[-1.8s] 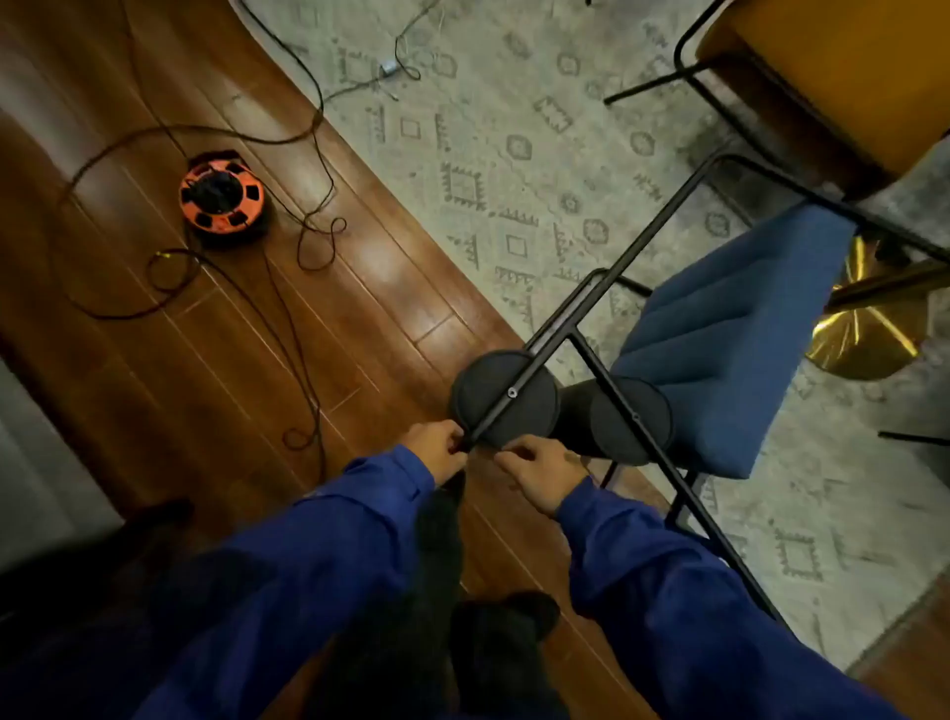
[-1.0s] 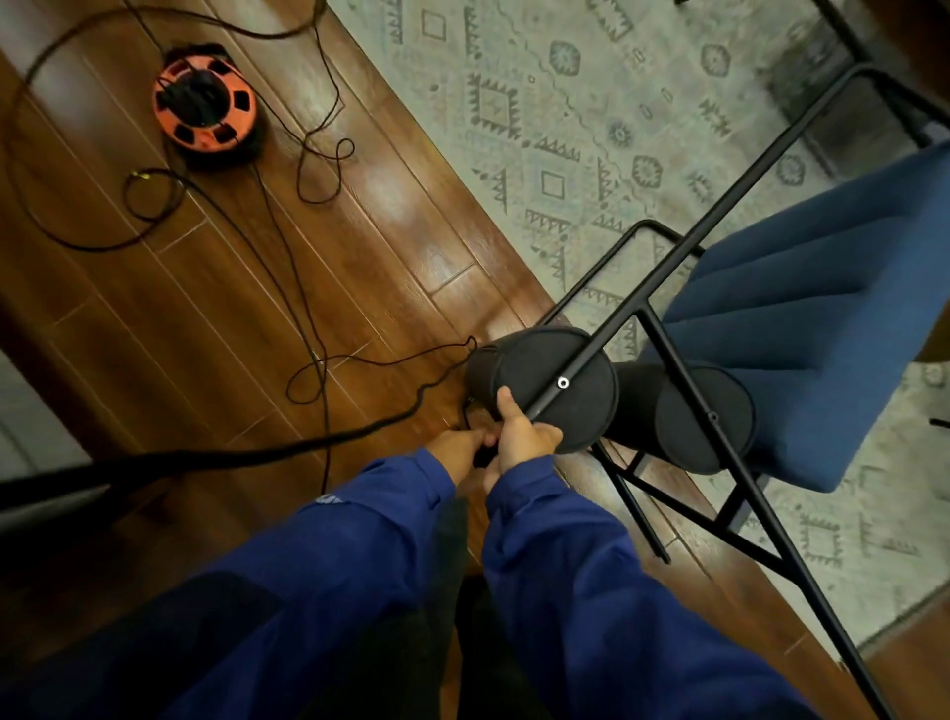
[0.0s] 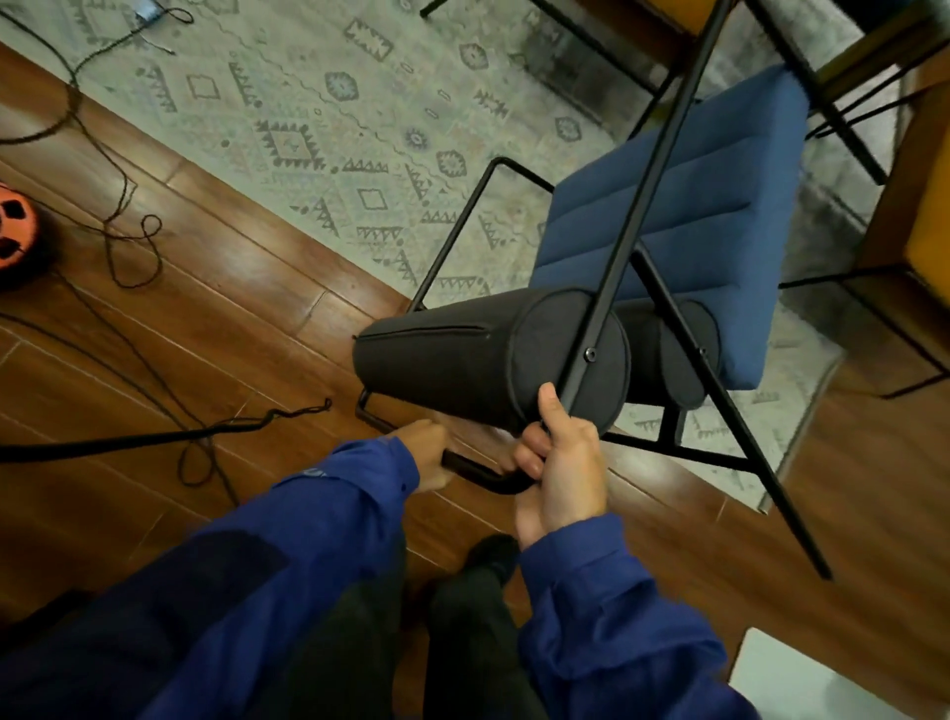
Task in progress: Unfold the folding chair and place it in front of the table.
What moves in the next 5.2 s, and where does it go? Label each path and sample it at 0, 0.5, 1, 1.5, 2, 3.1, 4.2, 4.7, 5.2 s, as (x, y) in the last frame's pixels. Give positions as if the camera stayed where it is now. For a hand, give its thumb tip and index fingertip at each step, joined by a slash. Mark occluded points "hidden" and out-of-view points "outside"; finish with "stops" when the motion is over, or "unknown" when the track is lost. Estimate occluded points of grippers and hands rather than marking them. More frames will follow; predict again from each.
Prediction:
black metal chair with blue seat and roll backrest: (623, 290) (688, 292) (703, 285) (724, 312) (764, 339) (821, 349) (735, 442) (770, 461) (823, 487)
left hand: (445, 469)/(443, 479) (553, 485)/(556, 465) (539, 485)/(542, 452) (507, 480)/(497, 478) (595, 516)/(580, 528) (646, 440)/(630, 443) (636, 578)/(614, 561) (723, 624)/(703, 592) outside/(907, 579)
right hand: (542, 387)/(552, 408) (660, 474)/(686, 432) (578, 571)/(599, 575) (667, 554)/(657, 529) (695, 574)/(694, 545) (775, 562)/(766, 550) (705, 672)/(700, 645) (774, 700)/(767, 686) outside

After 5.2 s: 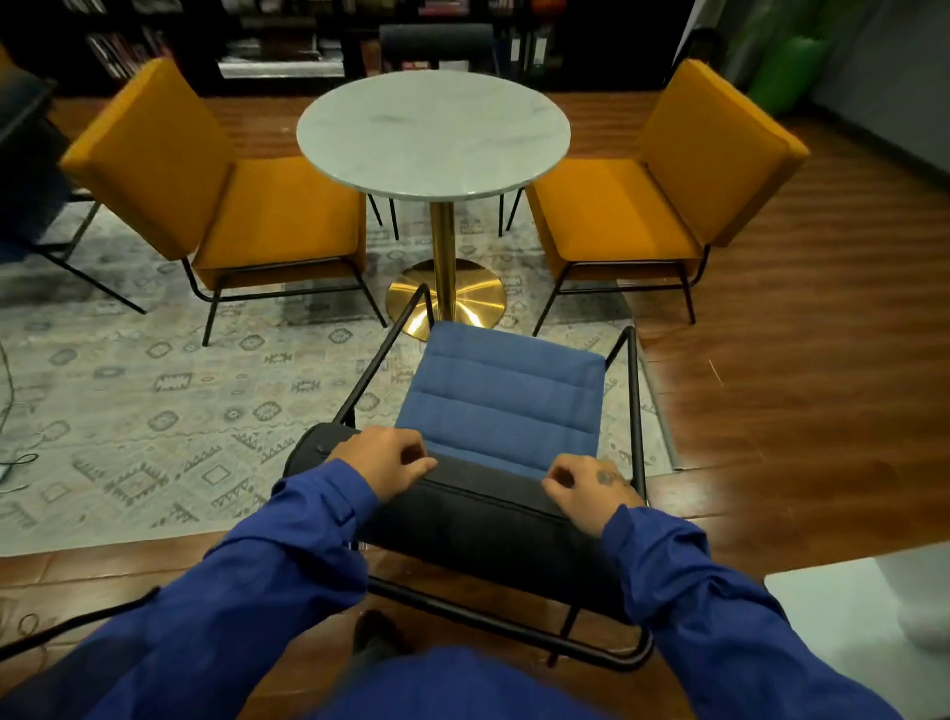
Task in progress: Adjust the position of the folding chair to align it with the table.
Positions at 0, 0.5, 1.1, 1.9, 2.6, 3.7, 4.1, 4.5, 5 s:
black metal chair with blue seat and roll backrest: (500, 438) (500, 438) (483, 421) (491, 432) (485, 433) (467, 427) (468, 430) (468, 430) (464, 422)
left hand: (433, 462)/(420, 463) (413, 407)/(403, 412) (375, 386)/(369, 365) (374, 372)/(371, 371) (368, 369)/(362, 398) (334, 406)/(331, 418) (393, 414)/(396, 408) (448, 493)/(449, 492) (406, 607)/(406, 573)
right hand: (547, 480)/(555, 489) (587, 454)/(588, 464) (621, 434)/(633, 434) (625, 410)/(630, 426) (622, 396)/(617, 425) (595, 385)/(603, 384) (583, 404)/(588, 398) (532, 479)/(530, 471) (526, 589)/(529, 563)

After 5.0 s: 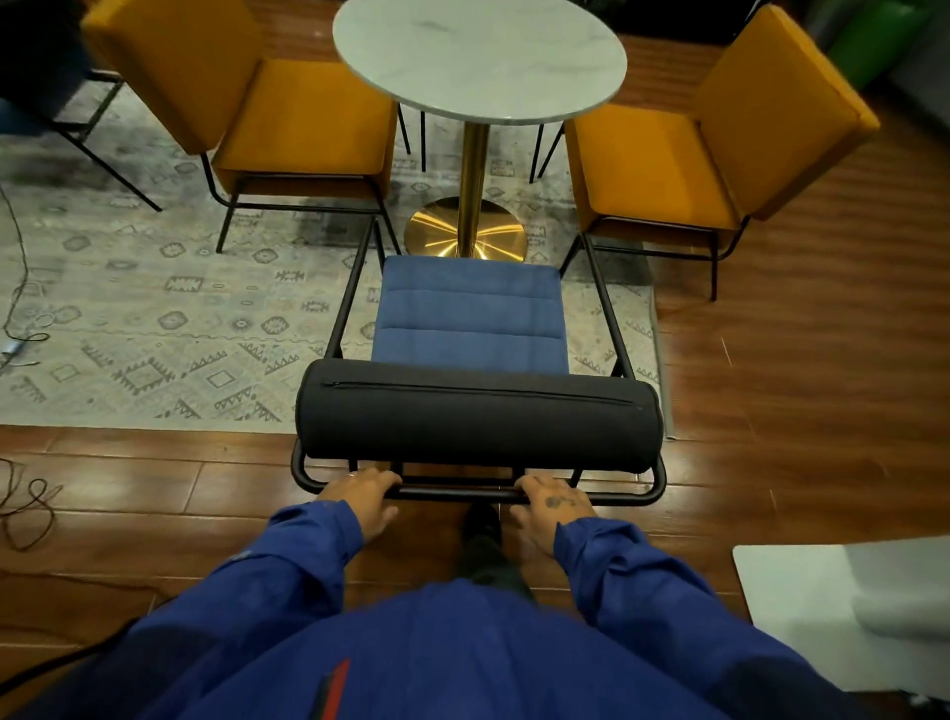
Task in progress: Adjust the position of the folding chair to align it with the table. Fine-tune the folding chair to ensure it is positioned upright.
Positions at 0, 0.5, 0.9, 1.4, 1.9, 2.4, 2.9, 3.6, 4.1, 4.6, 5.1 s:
black metal chair with blue seat and roll backrest: (471, 356) (473, 356) (475, 363) (480, 318) (479, 275) (482, 283) (481, 283) (474, 285) (451, 281) stops
left hand: (396, 507)/(399, 478) (418, 496)/(403, 486) (436, 495)/(410, 496) (466, 421)/(439, 427) (473, 353)/(443, 364) (491, 351)/(463, 370) (469, 372)/(460, 369) (429, 371)/(420, 378) (351, 339)/(340, 346) (392, 332)/(378, 329) (417, 223)/(403, 232)
right hand: (513, 507)/(518, 487) (511, 505)/(521, 495) (526, 497)/(541, 497) (549, 417)/(562, 419) (543, 349)/(558, 355) (555, 352)/(575, 358) (571, 350)/(590, 358) (547, 346)/(570, 364) (468, 341)/(492, 362) (473, 327)/(493, 339) (523, 232)/(539, 243)

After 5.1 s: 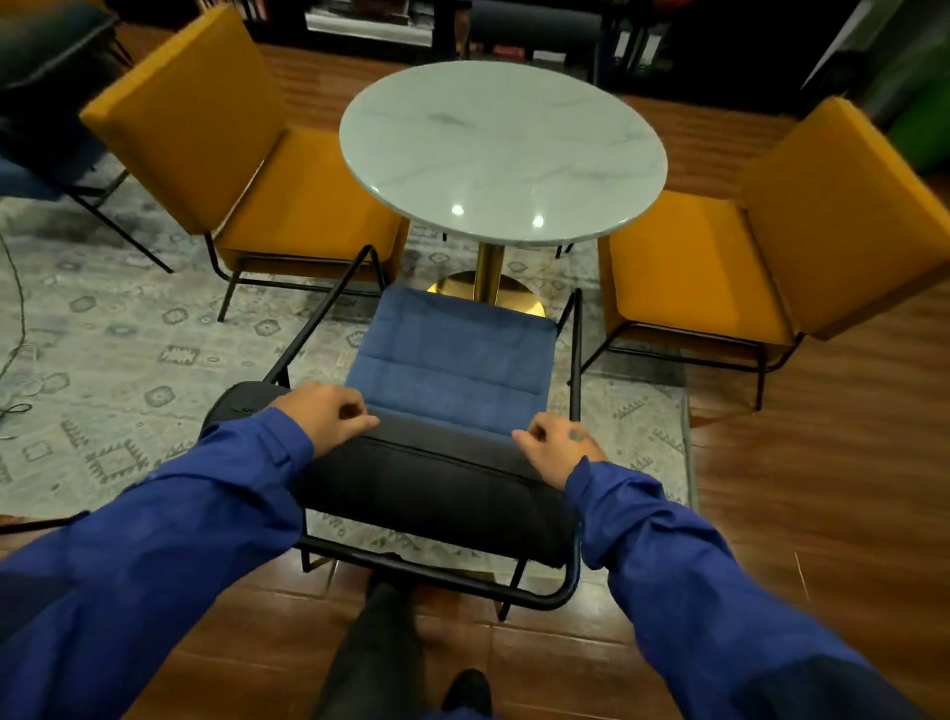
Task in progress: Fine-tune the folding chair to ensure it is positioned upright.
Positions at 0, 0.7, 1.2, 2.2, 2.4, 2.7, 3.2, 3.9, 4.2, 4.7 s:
black metal chair with blue seat and roll backrest: (445, 401) (445, 401) (430, 402) (448, 409) (464, 403) (472, 391) (473, 376) stops
left hand: (374, 420)/(358, 425) (313, 351)/(308, 329) (308, 354)/(308, 320) (328, 335)/(325, 357) (341, 337)/(341, 358) (349, 334)/(350, 353) (354, 317)/(353, 338) (362, 339)/(360, 330) (401, 360)/(404, 357) (385, 456)/(397, 441)
right hand: (515, 432)/(534, 452) (542, 395)/(549, 400) (556, 393)/(570, 389) (590, 380)/(587, 410) (605, 369)/(604, 398) (611, 356)/(611, 382) (606, 346)/(606, 368) (586, 362)/(605, 353) (551, 377)/(556, 368) (516, 484)/(523, 461)

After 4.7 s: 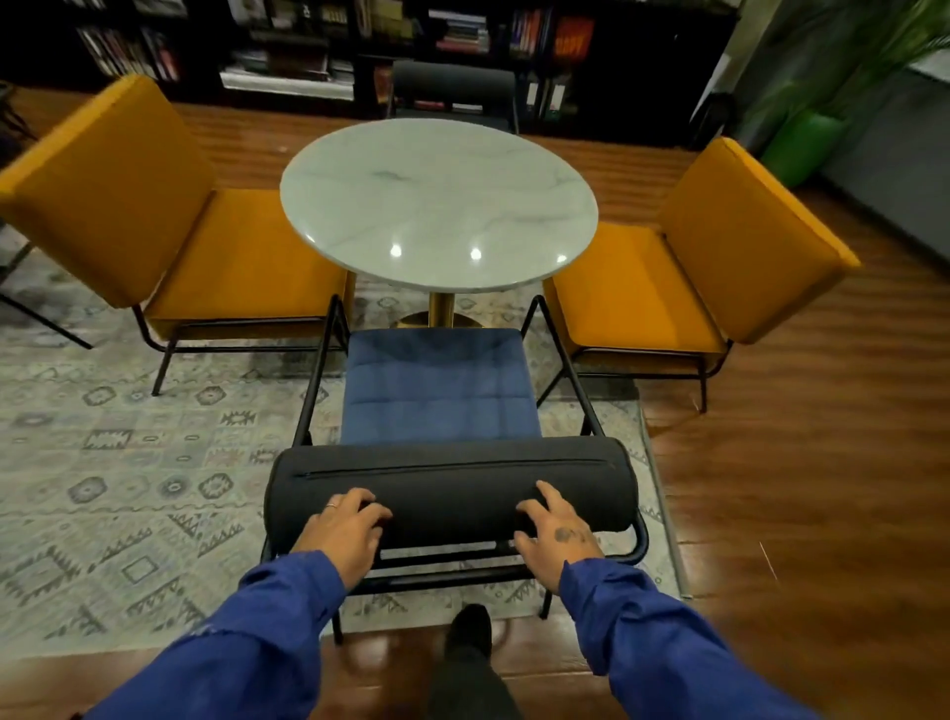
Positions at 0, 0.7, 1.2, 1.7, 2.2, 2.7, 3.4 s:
left hand: (379, 527)/(388, 508) (382, 593)/(377, 576) (377, 562)/(373, 553) (367, 582)/(361, 575) (374, 589)/(355, 592) (376, 603)/(358, 609) (383, 600)/(370, 599)
right hand: (516, 533)/(518, 507) (535, 579)/(550, 568) (531, 551)/(549, 539) (516, 578)/(537, 557) (507, 592)/(543, 585) (509, 607)/(545, 598) (529, 594)/(556, 595)

